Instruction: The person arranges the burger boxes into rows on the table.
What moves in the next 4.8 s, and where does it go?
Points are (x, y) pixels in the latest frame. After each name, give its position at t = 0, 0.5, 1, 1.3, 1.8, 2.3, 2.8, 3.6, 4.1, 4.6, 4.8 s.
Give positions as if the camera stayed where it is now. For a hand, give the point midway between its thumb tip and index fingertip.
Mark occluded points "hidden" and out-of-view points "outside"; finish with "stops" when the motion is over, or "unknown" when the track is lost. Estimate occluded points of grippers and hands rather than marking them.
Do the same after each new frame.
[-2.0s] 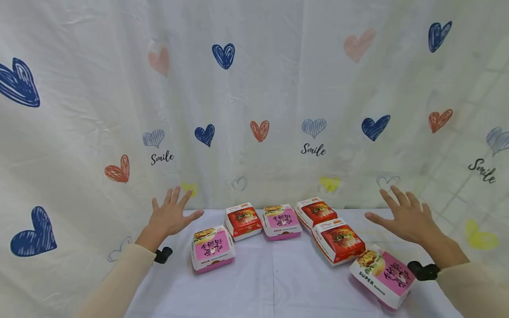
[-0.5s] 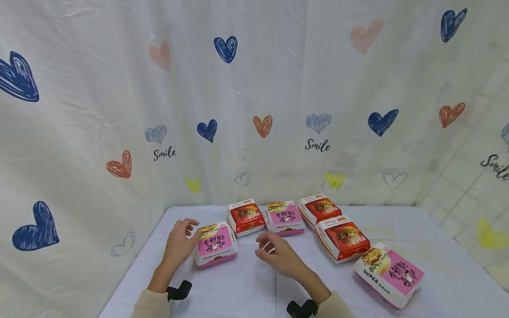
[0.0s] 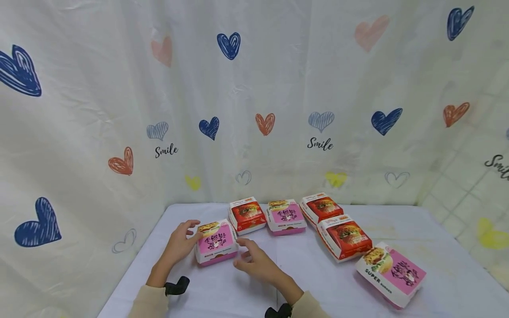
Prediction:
pink burger box: (216, 243) (216, 245) (216, 251) (219, 253) (227, 257) (233, 257) stops
left hand: (207, 229) (208, 234) (209, 239) (213, 243) (222, 244) (228, 244) (229, 248) (228, 249) (226, 252) stops
right hand: (240, 252) (240, 256) (241, 256) (245, 256) (252, 254) (256, 249) stops

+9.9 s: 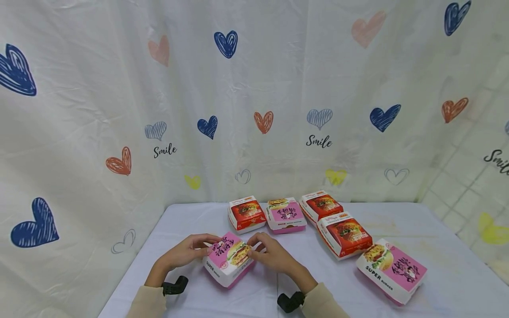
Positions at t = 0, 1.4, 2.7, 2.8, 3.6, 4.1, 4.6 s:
left hand: (223, 246) (222, 240) (223, 245) (223, 245) (223, 245) (223, 244) (221, 233)

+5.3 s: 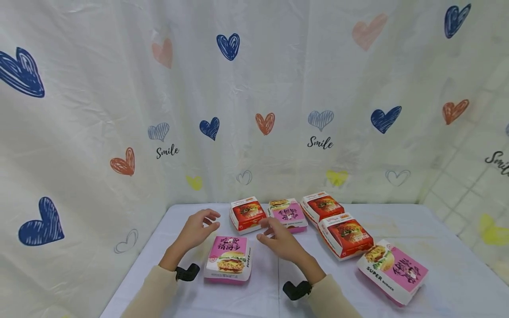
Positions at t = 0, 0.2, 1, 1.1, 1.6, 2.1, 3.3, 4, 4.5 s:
red burger box: (248, 215) (248, 215) (247, 215) (247, 215) (242, 217) (240, 218) (236, 219) stops
left hand: (226, 222) (231, 217) (243, 215) (243, 216) (239, 217) stops
right hand: (263, 231) (262, 224) (265, 214) (265, 215) (260, 217) (257, 216) (252, 216) stops

